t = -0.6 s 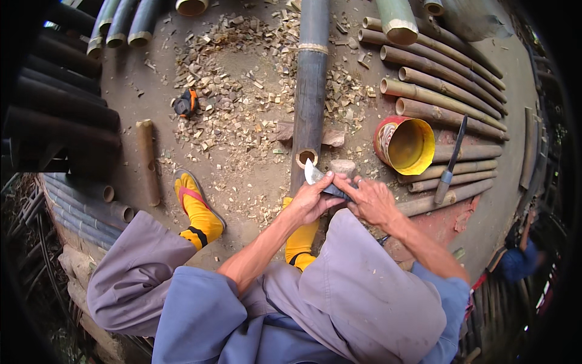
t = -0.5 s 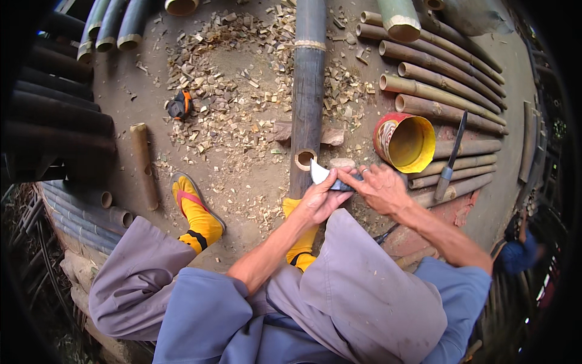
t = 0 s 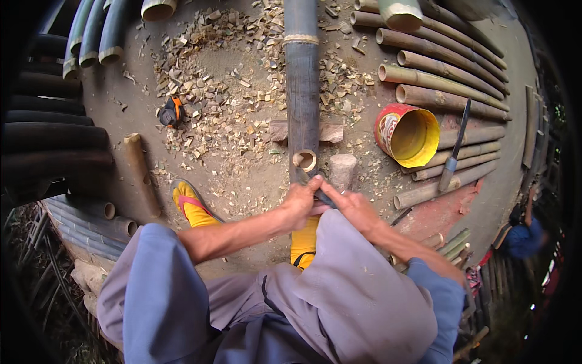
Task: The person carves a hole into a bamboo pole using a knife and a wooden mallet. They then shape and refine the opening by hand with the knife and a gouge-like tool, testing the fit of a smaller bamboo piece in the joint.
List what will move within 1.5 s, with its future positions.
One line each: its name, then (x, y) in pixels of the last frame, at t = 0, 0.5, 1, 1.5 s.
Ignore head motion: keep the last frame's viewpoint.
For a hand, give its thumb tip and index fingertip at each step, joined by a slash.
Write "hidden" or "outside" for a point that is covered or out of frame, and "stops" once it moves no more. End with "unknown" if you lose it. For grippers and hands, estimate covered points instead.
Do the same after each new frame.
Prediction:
carving knife with curved blade and dark handle: (323, 196) (334, 175) (341, 173) (335, 183)
left hand: (316, 175)/(324, 186) (329, 162)/(341, 165) (328, 161)/(345, 159) (331, 176)/(329, 184)
right hand: (328, 212)/(319, 180) (346, 186)/(334, 163) (348, 171)/(342, 161) (337, 195)/(333, 167)

